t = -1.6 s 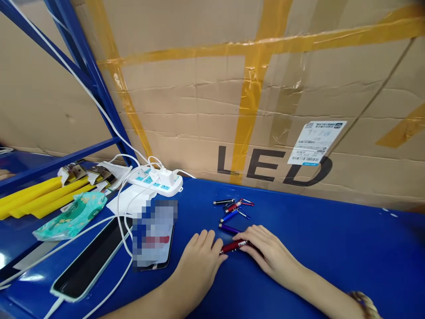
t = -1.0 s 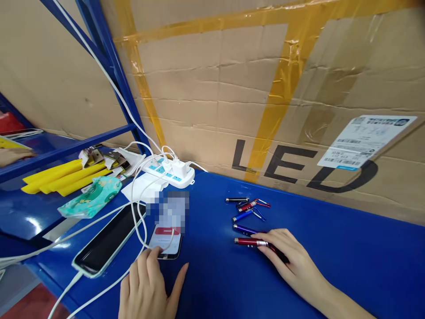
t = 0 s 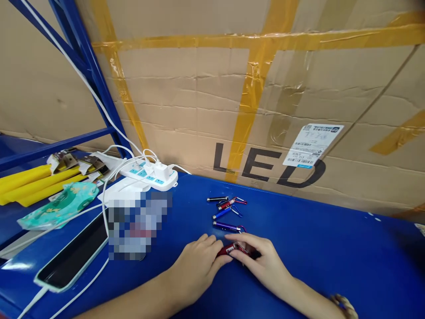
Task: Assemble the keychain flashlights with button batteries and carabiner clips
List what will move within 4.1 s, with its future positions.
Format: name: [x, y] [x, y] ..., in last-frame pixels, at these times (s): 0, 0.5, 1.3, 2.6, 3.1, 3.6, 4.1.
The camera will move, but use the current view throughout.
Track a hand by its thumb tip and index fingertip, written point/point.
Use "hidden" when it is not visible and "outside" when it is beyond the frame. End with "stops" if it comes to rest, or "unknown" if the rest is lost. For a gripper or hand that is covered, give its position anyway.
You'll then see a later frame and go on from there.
red keychain flashlight: [226, 250] [218, 235] [212, 245] [221, 243] [243, 270] [233, 243] [237, 240]
red carabiner clip: [243, 248] [233, 240] [227, 253] [231, 238] [247, 212] [271, 213] [291, 213]
silver flashlight end cap: hidden hidden hidden [227, 245] [249, 266] [237, 237] [237, 246]
left hand: [225, 253]/[223, 260] [224, 239]/[228, 243] [224, 246]/[224, 264] [228, 253]/[226, 265] [246, 274]/[247, 284] [237, 239]/[241, 250] [232, 250]/[237, 248]
right hand: [230, 249]/[223, 240] [236, 236]/[219, 236] [231, 257]/[218, 239] [238, 243]/[225, 229] [251, 218]/[242, 206] [279, 215]/[274, 212] [239, 238]/[233, 247]

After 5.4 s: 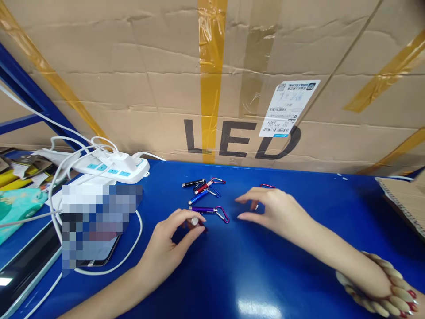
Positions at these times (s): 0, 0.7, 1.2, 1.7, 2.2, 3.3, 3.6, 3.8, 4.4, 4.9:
red keychain flashlight: [191, 224] [252, 230] [261, 214] [269, 195] [271, 189] stops
purple keychain flashlight: [203, 210] [203, 210] [203, 210] [203, 210] [203, 210] [203, 210] [203, 210] [206, 211] [204, 231] [198, 231]
purple carabiner clip: [222, 214] [222, 214] [222, 214] [222, 214] [222, 214] [222, 214] [222, 214] [222, 214] [222, 230] [220, 224]
left hand: [200, 224]/[205, 224] [201, 238]/[210, 228] [197, 234]/[208, 227] [205, 253]/[217, 254] [202, 257]/[217, 258] [199, 244]/[213, 241] [198, 232]/[214, 217] [195, 226]/[209, 220] [200, 232]/[213, 231] [201, 233]/[209, 229]
right hand: [239, 217]/[235, 206] [266, 232]/[260, 233] [266, 215]/[258, 214] [274, 198]/[274, 196] [232, 229]/[226, 224] [263, 205]/[256, 203] [263, 224]/[256, 215] [259, 233]/[255, 230] [219, 234]/[214, 229] [221, 225]/[212, 219]

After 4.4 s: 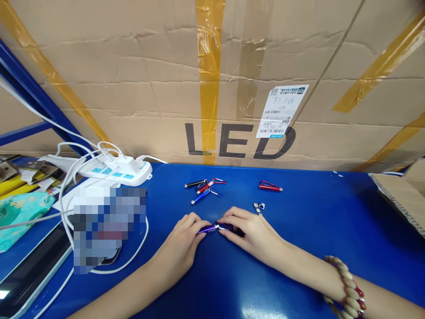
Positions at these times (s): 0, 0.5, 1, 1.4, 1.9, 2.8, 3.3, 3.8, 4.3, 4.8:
purple keychain flashlight: [207, 229] [201, 229] [199, 228] [199, 238] [203, 241] [210, 245] [206, 241] [205, 241] [208, 243] [214, 246]
purple carabiner clip: [224, 228] [222, 221] [216, 222] [215, 232] [217, 239] [239, 190] [270, 195] [274, 177] [270, 181] [270, 181]
left hand: [203, 229]/[215, 228] [204, 229]/[211, 226] [210, 230]/[213, 230] [209, 235]/[204, 252] [209, 238]/[206, 256] [216, 246]/[218, 249] [214, 242]/[215, 246] [212, 242]/[216, 244] [214, 243]/[219, 237] [218, 250]/[225, 243]
right hand: [222, 230]/[216, 226] [223, 221]/[214, 216] [222, 226]/[212, 222] [220, 237]/[210, 223] [220, 245]/[210, 238] [242, 195]/[237, 191] [272, 197]/[267, 198] [275, 176]/[274, 176] [237, 208]/[234, 207] [220, 238]/[215, 239]

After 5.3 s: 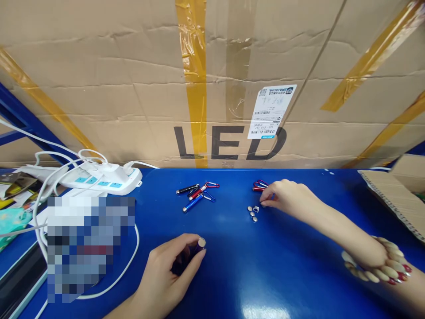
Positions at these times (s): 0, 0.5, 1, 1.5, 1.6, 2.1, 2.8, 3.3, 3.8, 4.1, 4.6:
purple keychain flashlight: [193, 250] [206, 257] [251, 229] [264, 219] [264, 215] [266, 194] stops
blue keychain flashlight: [193, 203] [193, 203] [193, 203] [193, 203] [193, 203] [197, 201] [212, 230] [213, 243] [200, 248] [205, 245] [206, 247]
blue carabiner clip: [209, 198] [209, 198] [209, 198] [209, 198] [209, 198] [209, 198] [229, 235] [220, 235] [215, 239] [217, 244] [214, 245]
left hand: [202, 248]/[204, 248] [209, 258]/[216, 253] [201, 241]/[206, 227] [194, 235]/[202, 230] [194, 234]/[201, 231] [196, 214]/[197, 203] [209, 237]/[215, 233] [212, 256]/[219, 239] [209, 242]/[209, 252] [213, 242]/[213, 252] [219, 245]/[216, 265]
right hand: [267, 201]/[264, 204] [210, 277]/[203, 265] [267, 235]/[260, 235] [275, 221]/[268, 220] [272, 214]/[267, 213] [279, 196]/[274, 198] [219, 258]/[218, 241] [214, 246]/[208, 239] [222, 246]/[207, 235] [218, 257]/[207, 238] [224, 251]/[205, 233]

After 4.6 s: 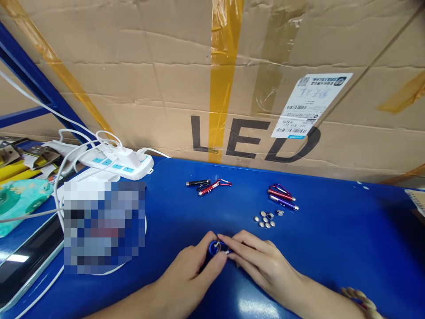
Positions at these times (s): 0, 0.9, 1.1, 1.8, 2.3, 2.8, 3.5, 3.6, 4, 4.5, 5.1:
blue keychain flashlight: [213, 248] [202, 243] [205, 249] [209, 251] [222, 260] [224, 281] [221, 269] [225, 270] [225, 268] [233, 271] [217, 256]
blue carabiner clip: [224, 249] [228, 241] [229, 249] [230, 248] [236, 237] [254, 192] [287, 191] [287, 191] [287, 191] hidden hidden
silver flashlight end cap: hidden hidden hidden hidden [228, 252] [235, 270] [233, 251] [234, 255] [234, 251] [239, 257] [278, 187]
left hand: [229, 250]/[222, 269] [222, 233]/[217, 248] [222, 240]/[219, 255] [226, 252]/[222, 258] [228, 268]/[229, 277] [233, 280]/[233, 290] [235, 264]/[238, 254] [233, 264]/[237, 250] [231, 264]/[239, 249] [240, 272]/[249, 288] [229, 251]/[234, 251]
right hand: [233, 256]/[214, 235] [238, 244]/[222, 236] [231, 256]/[219, 237] [232, 256]/[222, 253] [240, 244]/[227, 241] [257, 203]/[248, 196] [233, 244]/[228, 239] [231, 254]/[227, 251] [234, 257]/[228, 252] [239, 264]/[230, 255] [285, 188]/[281, 191]

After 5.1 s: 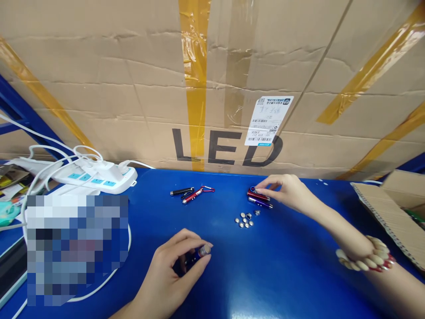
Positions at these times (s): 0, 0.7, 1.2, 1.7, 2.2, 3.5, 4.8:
blue keychain flashlight: [195, 257] [205, 256] [253, 210] [257, 199] [263, 194] hidden [260, 210]
red keychain flashlight: [193, 196] [193, 196] [193, 196] [193, 196] [193, 196] [194, 197] [199, 227]
left hand: [208, 252]/[214, 252] [209, 260]/[219, 251] [203, 252]/[202, 229] [198, 252]/[205, 235] [192, 233]/[205, 218] [187, 212]/[195, 204] [192, 230]/[199, 236]
right hand: [258, 190]/[256, 192] [212, 288]/[204, 261] [257, 210]/[251, 208] [262, 195]/[257, 195] [263, 195]/[264, 196] [227, 198]/[225, 197] [211, 232]/[204, 232]

